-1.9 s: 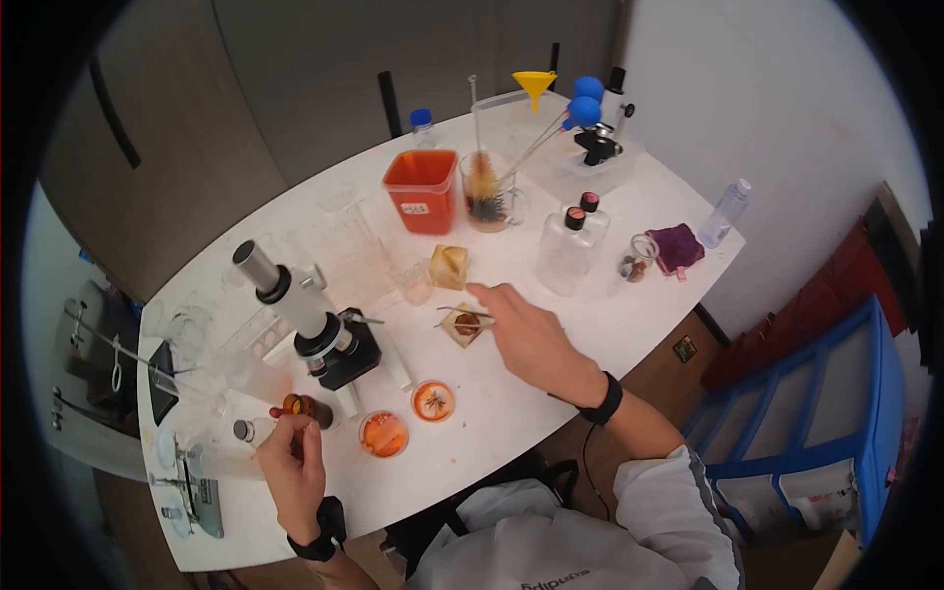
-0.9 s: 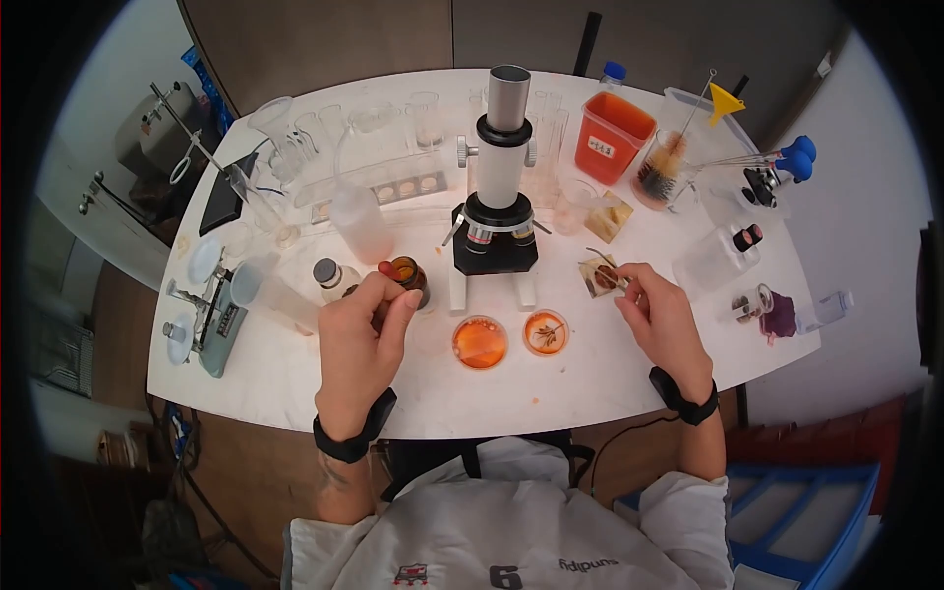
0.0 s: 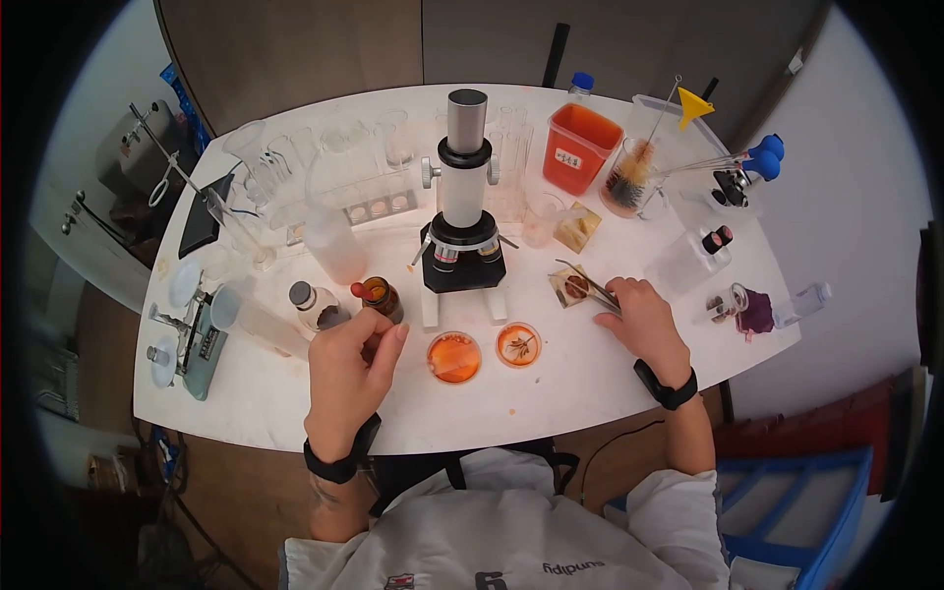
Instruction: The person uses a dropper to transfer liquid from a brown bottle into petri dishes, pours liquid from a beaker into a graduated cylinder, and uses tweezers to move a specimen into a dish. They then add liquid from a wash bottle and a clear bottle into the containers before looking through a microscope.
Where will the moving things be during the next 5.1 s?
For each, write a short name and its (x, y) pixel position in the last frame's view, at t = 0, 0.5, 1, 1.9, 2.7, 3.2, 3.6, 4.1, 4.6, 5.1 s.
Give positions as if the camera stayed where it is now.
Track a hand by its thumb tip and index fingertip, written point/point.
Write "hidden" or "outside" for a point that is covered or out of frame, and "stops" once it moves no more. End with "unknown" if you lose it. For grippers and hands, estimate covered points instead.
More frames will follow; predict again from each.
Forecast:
metal tweezers: (593, 291) (713, 284) (720, 302) (575, 345) (788, 315) (772, 316) (790, 309) (605, 342) (565, 352) (541, 381)
star-shaped brown specimen: (519, 345) (519, 345) (519, 345) (519, 346) (753, 284) (743, 301) hidden hidden hidden hidden
left hand: (396, 328)/(383, 339) (388, 329)/(373, 346) (398, 335)/(384, 346) (396, 347)/(382, 358) (393, 339)/(380, 352) (393, 343)/(379, 355) (396, 349)/(382, 356) (396, 358)/(383, 365) stops
right hand: (601, 319)/(612, 297) (705, 321)/(714, 309) (719, 333)/(724, 318) (596, 357)/(595, 344) (774, 334)/(778, 327) (771, 335)/(772, 332) (789, 327)/(794, 322) (612, 354)/(614, 339) (587, 360)/(583, 343) (574, 299)/(574, 283)

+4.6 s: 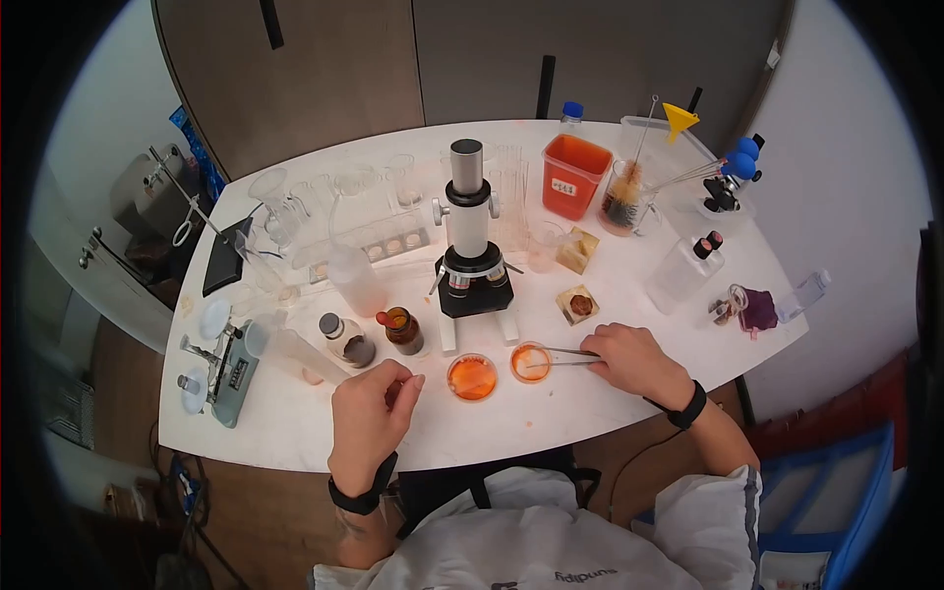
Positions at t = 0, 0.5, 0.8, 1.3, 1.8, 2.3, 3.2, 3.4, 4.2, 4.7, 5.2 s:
metal tweezers: (568, 357) (539, 368) (539, 368) (539, 368) (539, 368) (539, 368) (539, 368) (539, 368) (557, 357) (573, 356) (588, 347)
glass microscope slide: hidden hidden hidden hidden (497, 301) (501, 317) (531, 357) (521, 360) stops
right hand: (596, 371)/(591, 355) (576, 314)/(575, 300) (526, 306)/(514, 277) (514, 312)/(505, 267) (515, 313)/(514, 295) (503, 320)/(522, 299) (557, 369)/(561, 346) (553, 367)/(561, 349) (579, 370)/(581, 348) (598, 367)/(601, 354) (609, 360)/(611, 346)

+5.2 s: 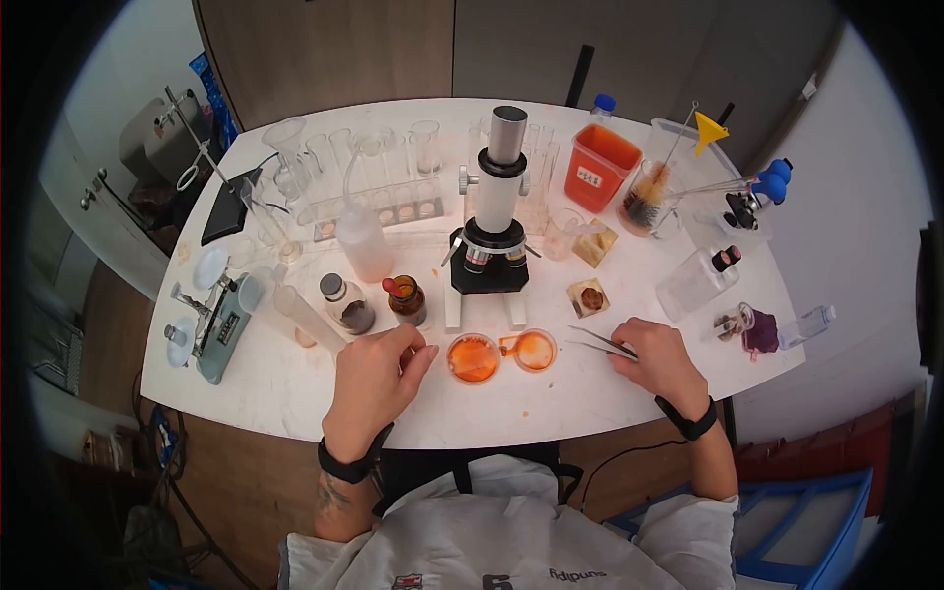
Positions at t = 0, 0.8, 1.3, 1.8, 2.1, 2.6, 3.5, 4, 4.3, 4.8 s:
metal tweezers: (605, 344) (572, 324) (550, 329) (560, 336) (568, 328) (620, 302) (619, 319) stops
right hand: (614, 359)/(618, 346) (567, 349)/(572, 329) (550, 356)/(555, 335) (563, 358)/(563, 335) (573, 355)/(572, 323) (621, 327)/(624, 306) (629, 303)/(643, 298) (606, 282)/(619, 285) (608, 271)/(623, 286) (614, 255)/(617, 258)

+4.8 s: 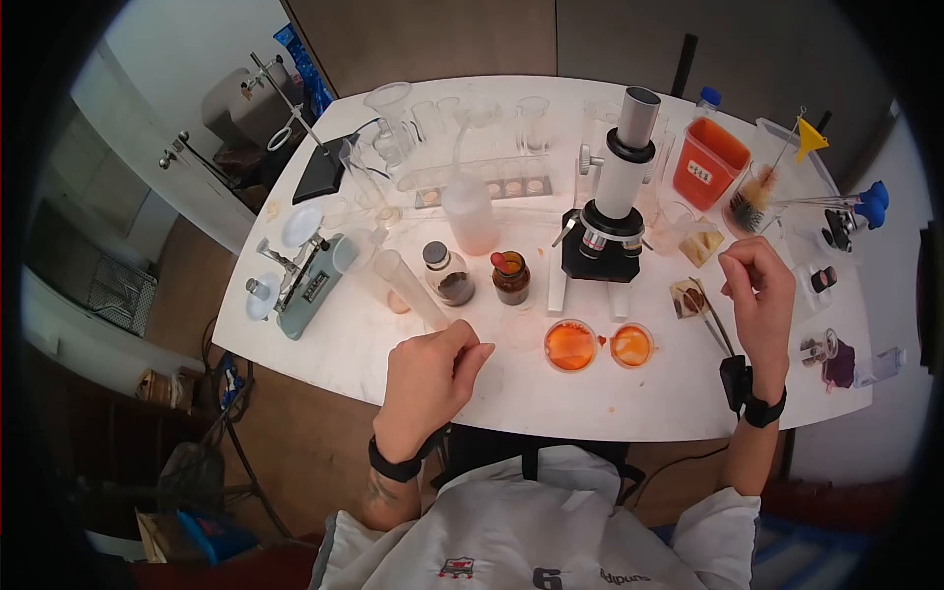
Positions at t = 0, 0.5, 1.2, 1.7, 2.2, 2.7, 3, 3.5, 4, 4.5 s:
translucent plastic measuring cup: (370, 271) (370, 271) (370, 271) (370, 272) (304, 243) (283, 256) (433, 297) (573, 328) (602, 322) (610, 324)
left hand: (479, 345)/(468, 352) (509, 337)/(492, 345) (463, 358)/(451, 360) (390, 283)/(346, 246) (325, 247)/(281, 203) (300, 251)/(250, 168) (447, 297)/(390, 194) (548, 364)/(573, 267) (556, 353)/(585, 278) (564, 349)/(579, 296)
right hand: (726, 259)/(729, 262) (755, 195)/(753, 162) (742, 213)/(741, 204) (732, 227)/(732, 211) (735, 232)/(735, 212) (739, 233)/(740, 215) (739, 237)/(743, 222) (753, 245)/(759, 230) (756, 248)/(767, 236) (770, 258)/(778, 247)

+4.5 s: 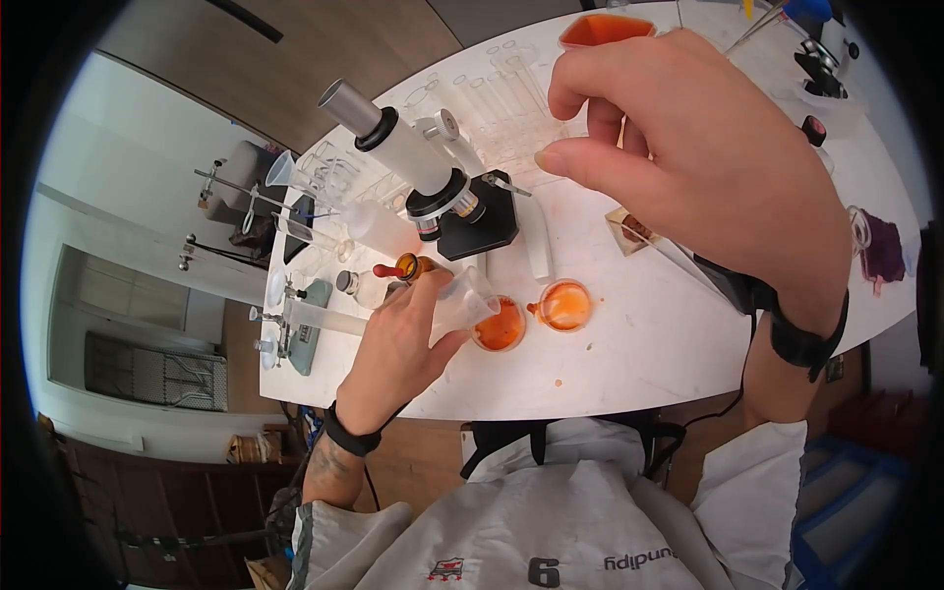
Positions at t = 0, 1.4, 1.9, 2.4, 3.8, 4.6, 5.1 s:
translucent plastic measuring cup: (459, 305) (459, 303) (458, 303) (458, 303) (259, 313) (272, 290) (272, 290)
left hand: (460, 334)/(448, 280) (462, 333)/(461, 281) (463, 334)/(462, 282) (464, 334)/(464, 283) (297, 299)/(272, 289) (318, 304)/(280, 284) (224, 317)/(242, 331)
right hand: (542, 154)/(576, 124) (528, 219)/(541, 182) (548, 215)/(540, 203) (549, 231)/(537, 220) (548, 210)/(543, 190) (549, 232)/(571, 208) (576, 157)/(599, 158)

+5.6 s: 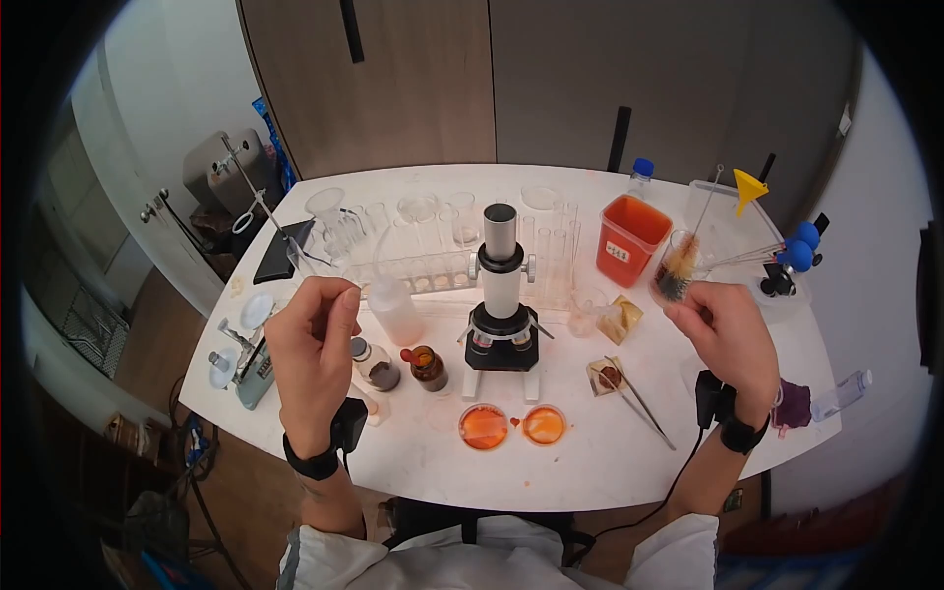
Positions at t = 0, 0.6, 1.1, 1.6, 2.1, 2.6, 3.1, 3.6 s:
left hand: (348, 293)/(350, 298) (437, 308)/(438, 252) (454, 340)/(467, 286) (412, 297)/(403, 292) (408, 281)/(404, 275) (387, 270)/(395, 262) (379, 274)/(383, 267) (426, 294)/(424, 291)
right hand: (674, 315)/(693, 320) (628, 313)/(635, 289) (601, 306)/(610, 286) (686, 248)/(685, 260) (628, 278)/(652, 294) (581, 313)/(592, 315) (560, 318)/(583, 330) (570, 325)/(584, 328)

